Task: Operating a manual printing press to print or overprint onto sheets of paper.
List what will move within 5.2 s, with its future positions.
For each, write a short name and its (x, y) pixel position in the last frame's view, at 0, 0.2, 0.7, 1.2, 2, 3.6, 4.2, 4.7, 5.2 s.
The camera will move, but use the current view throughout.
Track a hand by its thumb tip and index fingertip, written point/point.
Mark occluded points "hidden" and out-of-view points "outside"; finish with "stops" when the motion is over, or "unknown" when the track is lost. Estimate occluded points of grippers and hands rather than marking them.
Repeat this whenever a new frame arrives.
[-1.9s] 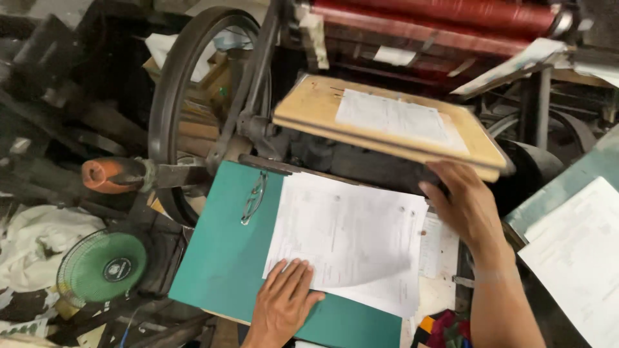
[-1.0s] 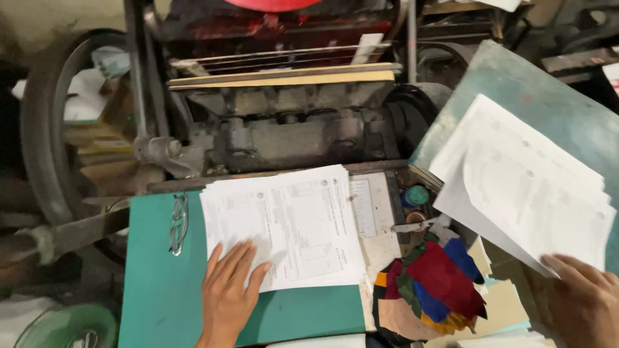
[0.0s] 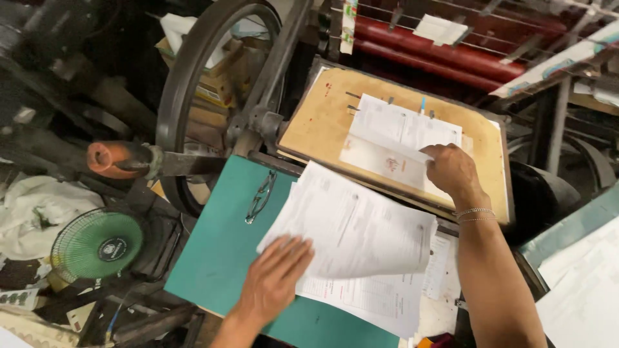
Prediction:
printed paper sheet: (353, 224) (348, 243) (359, 249) (359, 249) (359, 249) hidden hidden hidden hidden
printed paper sheet: (404, 135) (405, 122) hidden hidden (367, 232) (378, 234) hidden hidden hidden
printed paper sheet: (585, 300) (585, 300) outside (601, 308) (415, 138) (425, 130) (372, 231) (368, 249) (368, 249)
printed paper sheet: hidden hidden hidden hidden (598, 307) (554, 218) (424, 131) hidden hidden
printed paper sheet: hidden hidden hidden hidden hidden hidden (610, 303) (610, 303) outside
left hand: (293, 261)/(310, 246) (298, 290)/(306, 271) (330, 295)/(323, 270) (369, 254)/(365, 234) (314, 260)/(327, 243) (415, 169)/(409, 133) (313, 263)/(327, 253) (330, 299)/(322, 276) (339, 290)/(335, 272)
right hand: (435, 161)/(426, 153) (429, 173)/(436, 147) outside outside (456, 175)/(447, 168) (583, 289)/(570, 279) (457, 160)/(451, 150) outside outside

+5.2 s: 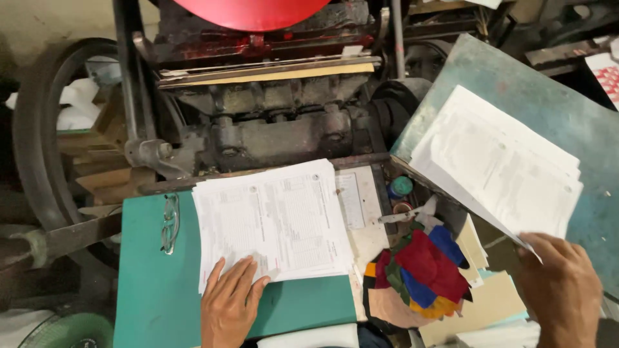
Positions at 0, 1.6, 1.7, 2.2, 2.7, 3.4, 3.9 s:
printed paper sheet: (503, 179) hidden hidden hidden (281, 111) (272, 221) (277, 232)
printed paper sheet: hidden (475, 155) (475, 155) (492, 179) (418, 139) (278, 109) hidden
left hand: (263, 277)/(252, 263) (255, 299)/(240, 284) (254, 293)/(238, 279) (255, 286)/(239, 269) (287, 149)/(268, 125) (233, 289)/(236, 271) (256, 280)/(245, 268)
right hand: (523, 246)/(526, 237) (456, 208)/(489, 187) (491, 226)/(520, 224) (534, 263)/(527, 237) (438, 173)/(426, 162) (318, 127)/(304, 111) (490, 250)/(516, 229)

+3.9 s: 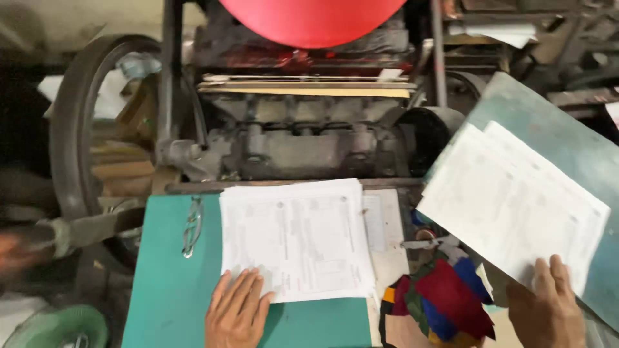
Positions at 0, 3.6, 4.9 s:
printed paper sheet: hidden (308, 126) (295, 220)
left hand: (269, 292)/(258, 278) outside (317, 211)/(313, 179)
right hand: (507, 280)/(537, 261) (344, 144)/(334, 128) (485, 276)/(523, 245)

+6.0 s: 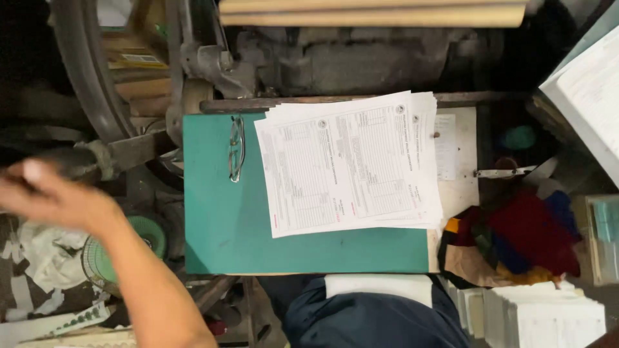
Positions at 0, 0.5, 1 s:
press lever with orange handle: (48, 172) (52, 191) (55, 206)
printed paper sheet: (592, 97) (592, 97) (543, 97)

